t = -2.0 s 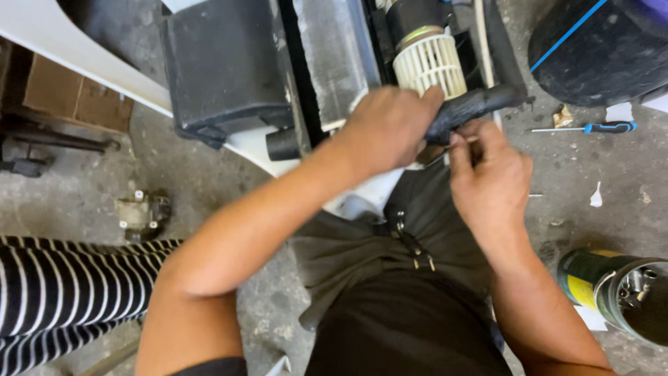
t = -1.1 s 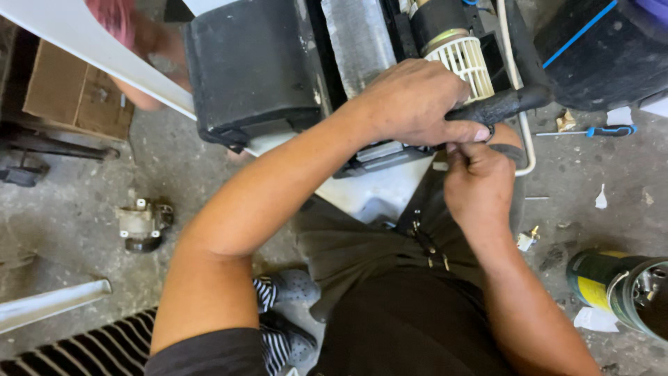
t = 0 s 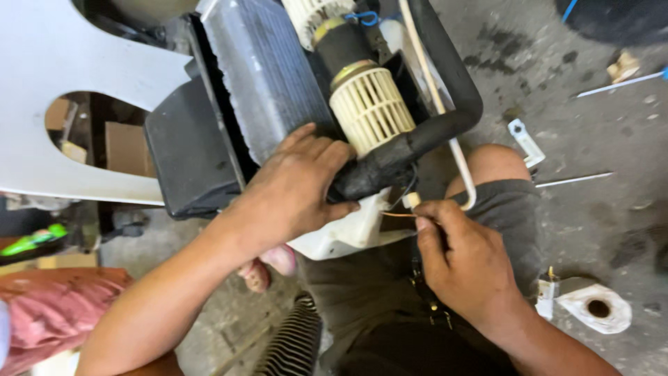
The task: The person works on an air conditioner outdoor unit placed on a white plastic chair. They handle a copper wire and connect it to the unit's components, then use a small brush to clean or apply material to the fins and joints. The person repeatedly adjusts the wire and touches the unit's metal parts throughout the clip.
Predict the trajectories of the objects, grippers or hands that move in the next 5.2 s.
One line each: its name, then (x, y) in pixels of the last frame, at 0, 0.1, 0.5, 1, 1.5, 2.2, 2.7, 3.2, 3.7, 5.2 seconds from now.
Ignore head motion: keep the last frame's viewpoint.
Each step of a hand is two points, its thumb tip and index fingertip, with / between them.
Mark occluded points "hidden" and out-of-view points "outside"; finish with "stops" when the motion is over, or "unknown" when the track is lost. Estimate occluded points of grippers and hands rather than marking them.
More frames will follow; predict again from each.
thin copper wire with thermostat switch: (402, 215) (404, 213) (406, 210) (403, 206) (383, 191) (490, 272) (372, 214) (386, 193) (364, 179) (377, 190)
air conditioner evaporator unit with pipes: (297, 84) (293, 83) (288, 76) (280, 79) (278, 79) (274, 85) (273, 95) (274, 109) (259, 132) (273, 111)
left hand: (354, 211)/(351, 156) (351, 209)/(350, 159) (345, 205)/(354, 163) (336, 212)/(348, 170) (341, 209)/(350, 167) (347, 209)/(351, 160) (353, 202)/(345, 159) (352, 193)/(345, 161) (338, 175)/(328, 167) (337, 212)/(343, 174)
right hand: (422, 222)/(424, 209) (421, 220)/(424, 207) (419, 215)/(423, 205) (414, 213)/(422, 209) (393, 202)/(396, 194) (379, 195)/(391, 193) (370, 223)/(378, 216) (377, 194)/(385, 188) (377, 185)/(378, 186) (385, 197)/(377, 183)

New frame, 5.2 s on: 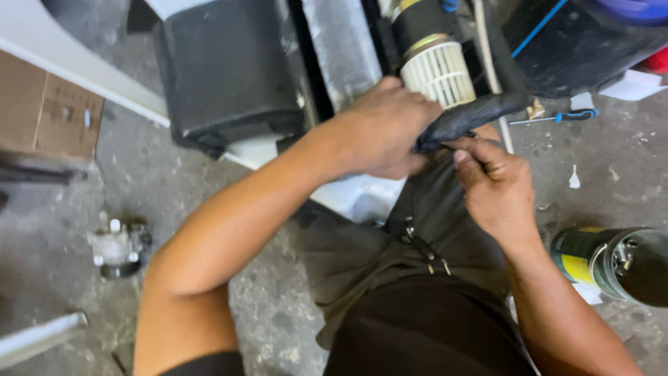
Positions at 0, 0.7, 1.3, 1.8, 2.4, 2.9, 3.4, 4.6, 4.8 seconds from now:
thin copper wire with thermostat switch: (449, 147) (452, 145) (572, 166) (530, 140) (442, 210) (453, 188) (455, 161) (414, 258) (403, 285)
left hand: (425, 156)/(432, 121) (412, 158)/(433, 122) (404, 177)/(394, 131) (345, 202)/(341, 157) (362, 196)/(312, 165) (359, 208)/(315, 178) (366, 199)/(304, 169) (382, 336)/(381, 263) (366, 300)/(376, 272)
right hand: (457, 154)/(449, 141) (460, 152)/(452, 141) (603, 175)/(581, 169) (558, 144)/(549, 143) (468, 213)/(458, 200) (477, 194)/(464, 180) (462, 163)/(456, 156) (410, 150)/(367, 142) (402, 188)/(361, 173)

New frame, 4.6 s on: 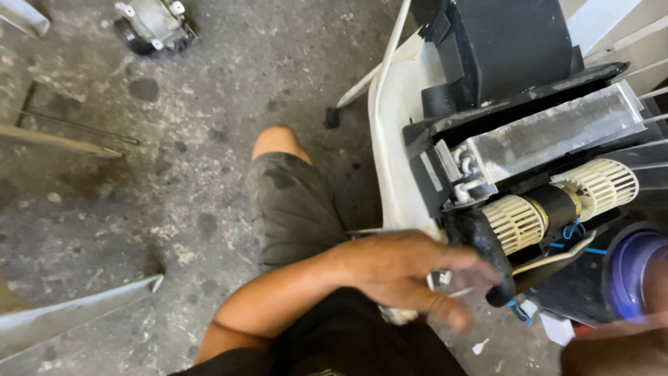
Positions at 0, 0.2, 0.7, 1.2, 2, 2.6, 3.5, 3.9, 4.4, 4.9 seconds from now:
thin copper wire with thermostat switch: (487, 298) (487, 309) (463, 314) (465, 303) (463, 301) (465, 302) (439, 317) (417, 313) (405, 304) (411, 302)
left hand: (467, 328)/(497, 282) (414, 287)/(425, 275) (464, 236)/(447, 221) (460, 228)/(443, 219) (462, 223)/(475, 216) (468, 236)/(480, 209) (448, 227)/(459, 219) (446, 226)/(456, 217) (454, 229)/(461, 213) (461, 233)/(490, 214)
right hand: (660, 254)/(628, 218) (621, 265)/(590, 227) (540, 291)/(518, 270) (539, 276)/(519, 255) (536, 276)/(515, 255) (533, 278)/(499, 271) (504, 270)/(480, 267) (499, 262)/(452, 267) (469, 245)/(432, 256) (463, 269)/(449, 248)

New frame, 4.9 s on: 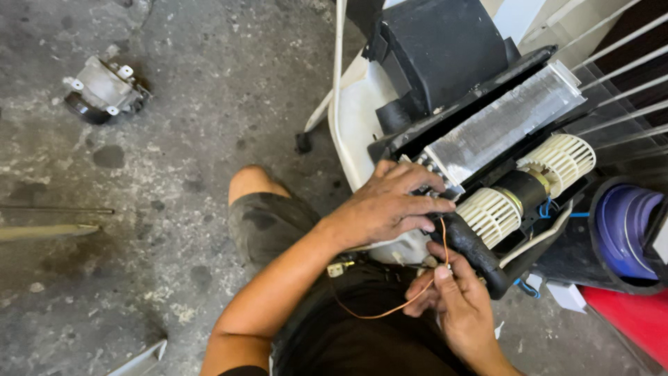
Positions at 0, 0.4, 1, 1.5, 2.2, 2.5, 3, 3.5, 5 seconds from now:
thin copper wire with thermostat switch: (402, 307) (420, 325) (448, 259) (449, 260) (435, 264) (435, 263) (441, 263) (456, 271) hidden
left hand: (430, 233)/(451, 209) (433, 234)/(455, 214) (428, 231)/(451, 209) (422, 227)/(440, 191) (419, 228)/(415, 191) (417, 228)/(415, 190) (418, 230)/(414, 190) (440, 257)/(438, 218) (428, 252)/(432, 216)
right hand: (442, 264)/(426, 246) (454, 261)/(435, 251) (447, 282)/(435, 251) (445, 283)/(433, 268) (428, 291)/(422, 269) (435, 284)/(418, 274) (442, 281)/(447, 257) (462, 306)/(463, 280) (459, 275)/(463, 275)

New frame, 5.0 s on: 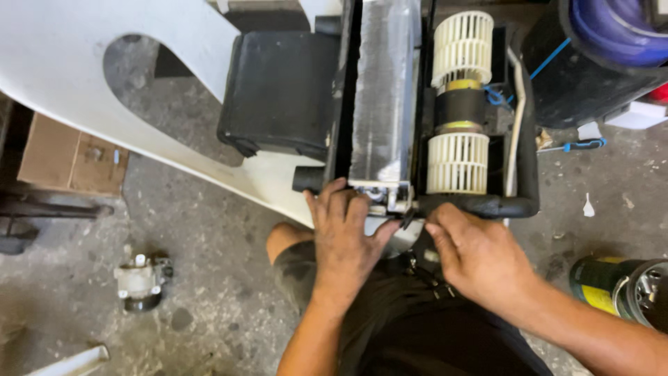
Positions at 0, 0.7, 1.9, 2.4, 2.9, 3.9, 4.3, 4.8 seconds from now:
thin copper wire with thermostat switch: hidden (436, 220) (447, 219) (436, 217) (426, 223) (410, 215) (436, 228) (526, 178)
left hand: (398, 226)/(370, 199) (426, 230)/(360, 202) (413, 227)/(416, 194) (409, 228)/(413, 195) (410, 223)/(402, 190) (395, 233)/(404, 194) (390, 240)/(398, 210) (407, 222)/(391, 199)
right hand: (433, 230)/(438, 226) (459, 230)/(451, 217) (489, 249)/(472, 215) (475, 251)/(455, 217) (467, 269)/(437, 230) (451, 250)/(417, 208) (493, 280)/(471, 235) (571, 243)/(555, 217)

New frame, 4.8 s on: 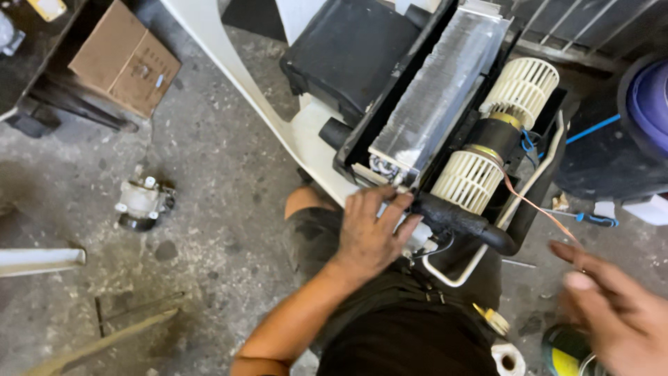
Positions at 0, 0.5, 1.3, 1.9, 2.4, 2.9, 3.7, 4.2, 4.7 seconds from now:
thin copper wire with thermostat switch: (543, 212) (452, 183) (456, 185) (451, 192) (498, 184) (472, 243) (464, 247) (465, 255) (448, 261)
left hand: (419, 216)/(411, 188) (408, 209)/(406, 193) (404, 208)/(387, 215) (402, 212)/(395, 197) (398, 213)/(394, 190) (397, 217)/(407, 195) (401, 222)/(408, 213) (398, 234)/(404, 213) (388, 242)/(390, 221)
right hand: (571, 284)/(561, 257) (454, 228)/(469, 197) (460, 229)/(473, 207) (456, 226)/(467, 203) (510, 212)/(504, 192) (484, 262)/(468, 249) (467, 307)/(450, 279) (473, 304)/(450, 278) (461, 300)/(439, 280)

